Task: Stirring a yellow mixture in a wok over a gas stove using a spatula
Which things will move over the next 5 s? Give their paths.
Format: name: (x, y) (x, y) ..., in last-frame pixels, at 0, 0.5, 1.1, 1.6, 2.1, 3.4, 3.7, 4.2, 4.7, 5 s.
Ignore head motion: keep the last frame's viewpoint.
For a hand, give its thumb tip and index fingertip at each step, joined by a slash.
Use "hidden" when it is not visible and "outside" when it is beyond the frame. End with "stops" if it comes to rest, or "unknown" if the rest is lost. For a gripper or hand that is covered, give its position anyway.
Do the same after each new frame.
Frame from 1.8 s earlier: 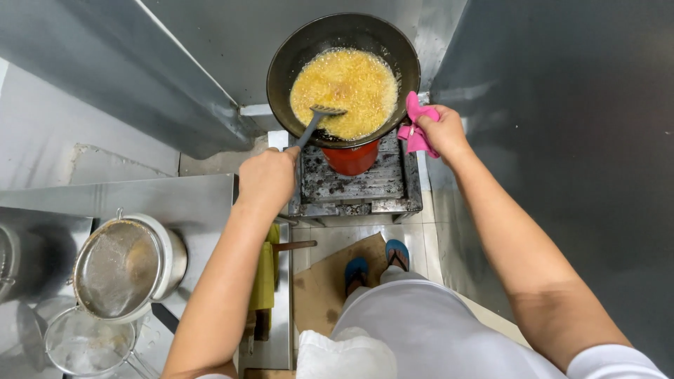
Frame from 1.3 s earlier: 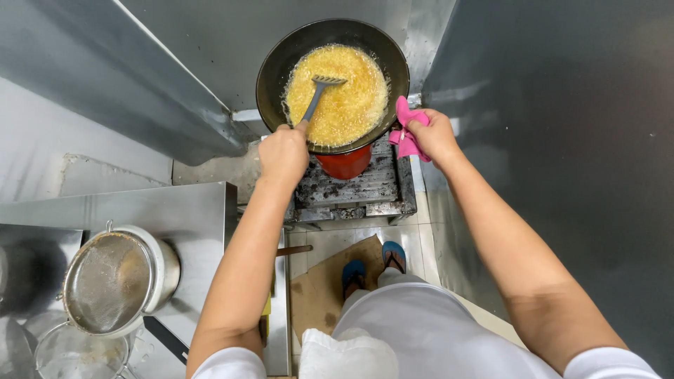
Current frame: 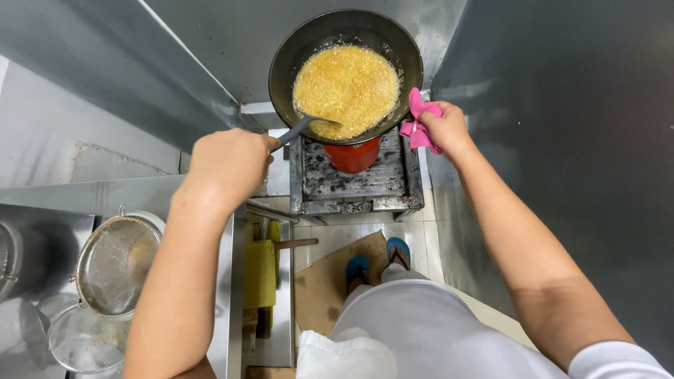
gray slotted spatula: (297, 128) (327, 122) (334, 88) (317, 119) (298, 129) (339, 93) (332, 118) (296, 125) (321, 119) (332, 95)
left hand: (260, 159)/(268, 159) (298, 155)/(303, 161) (315, 127)/(325, 112) (289, 144)/(298, 153) (266, 156)/(269, 158) (318, 131)/(328, 123) (302, 154)/(311, 150) (263, 154)/(269, 155) (294, 148)/(302, 146) (312, 131)/(320, 121)

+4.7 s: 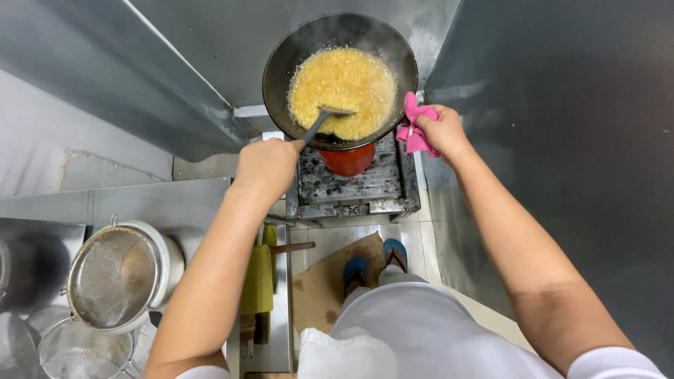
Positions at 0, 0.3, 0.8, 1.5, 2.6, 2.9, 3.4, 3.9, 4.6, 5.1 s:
gray slotted spatula: (316, 125) (327, 101) (309, 106) (302, 139) (331, 93) (338, 118) (304, 141) (312, 136) (323, 96) (300, 132)
left hand: (289, 156)/(298, 153) (307, 137)/(315, 126) (287, 138)/(296, 136) (268, 170)/(273, 176) (318, 130)/(325, 118) (315, 154)/(325, 150) (272, 169)/(281, 163) (284, 166)/(290, 169) (302, 133)/(312, 119) (278, 168)/(285, 172)

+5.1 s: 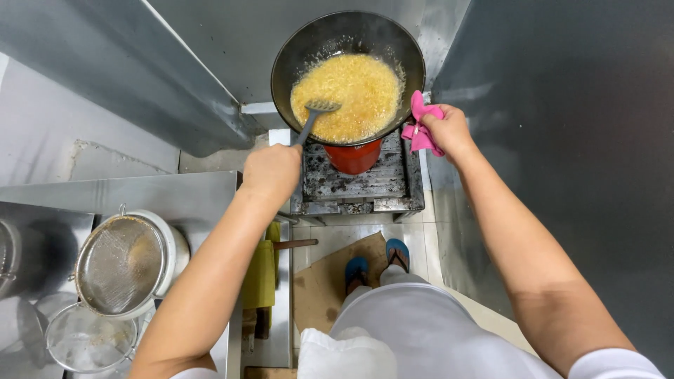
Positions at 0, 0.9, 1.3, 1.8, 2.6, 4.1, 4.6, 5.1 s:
gray slotted spatula: (307, 127) (326, 118) (332, 88) (345, 122) (317, 133) (320, 136) (325, 117) (319, 117)
pink cloth: (422, 124) (421, 124) (421, 123) (422, 125) (421, 125) (424, 124) (454, 134) (468, 223)
left hand: (285, 162)/(292, 166) (298, 153)/(310, 148) (317, 124)/(324, 112) (317, 160)/(326, 155) (288, 161)/(292, 161) (301, 177)/(306, 161) (316, 154)/(317, 138) (302, 171)/(303, 152)
right hand: (422, 119)/(419, 114) (422, 119)/(419, 115) (422, 118)/(418, 113) (421, 118)/(419, 113) (420, 120)/(417, 116) (424, 116)/(424, 110) (468, 121)/(467, 118) (469, 207)/(470, 207)

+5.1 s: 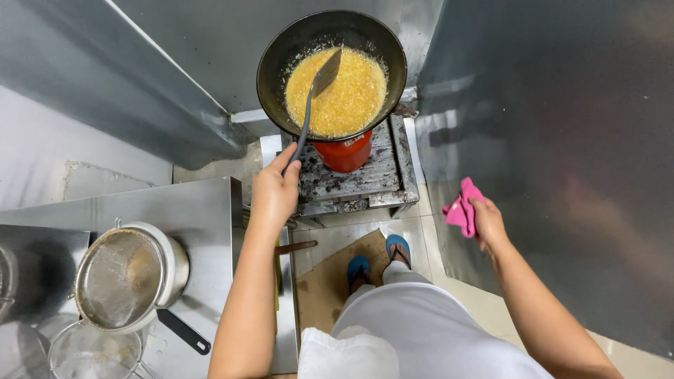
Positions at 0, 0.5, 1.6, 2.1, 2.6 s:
gray slotted spatula: (307, 111) (282, 98) (211, 184) (139, 324) (154, 327)
pink cloth: (463, 208) (460, 270) (453, 268) (455, 258) (432, 255)
left hand: (295, 167)/(294, 149) (283, 164)/(278, 140) (221, 223)/(227, 205) (157, 329)/(170, 322) outside
right hand: (463, 192)/(464, 192) (465, 257)/(467, 258) (453, 255)/(456, 257) (451, 246)/(453, 244) (435, 251)/(425, 247)

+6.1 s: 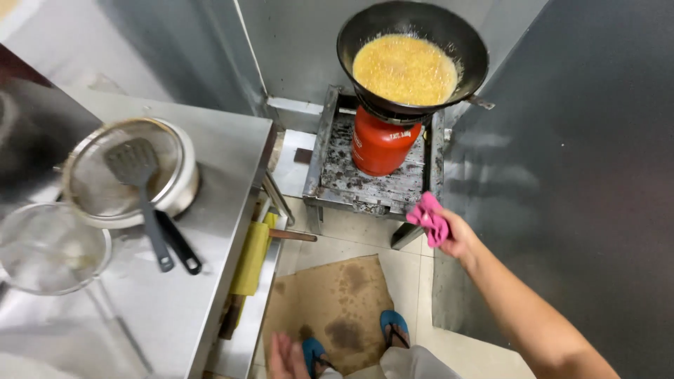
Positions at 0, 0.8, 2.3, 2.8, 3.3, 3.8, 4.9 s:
gray slotted spatula: (144, 198) (161, 159) (434, 46) (433, 5) (448, 24) (428, 38) (435, 25)
pink cloth: (429, 219) (510, 347) (491, 125) (483, 131) stops
left hand: (287, 343)/(265, 332) (203, 230)/(180, 220) (365, 100)/(369, 99) (395, 51)/(393, 52) (400, 76)/(401, 74) (363, 88)/(372, 83) (390, 77)/(395, 69)
right hand: (431, 205)/(417, 203) (517, 330)/(513, 327) (514, 102)/(510, 104) (497, 111)/(501, 110) (501, 107)/(502, 108) (498, 107)/(497, 108) (496, 110)/(495, 110)

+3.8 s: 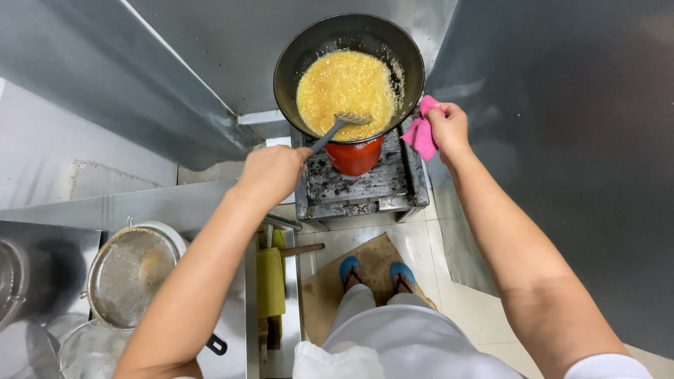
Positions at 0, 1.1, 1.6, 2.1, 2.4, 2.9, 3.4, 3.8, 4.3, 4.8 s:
gray slotted spatula: (327, 135) (338, 94) (313, 111) (306, 136) (310, 142) (322, 115) (320, 123) (329, 110) (335, 115) (335, 115)
left hand: (299, 168)/(305, 156) (321, 130)/(324, 119) (293, 144)/(298, 140) (275, 162)/(280, 170) (279, 166)/(285, 173) (310, 154)/(311, 144) (313, 163)/(316, 157) (316, 153)/(319, 148) (324, 156)/(328, 150) (325, 158)/(328, 150)

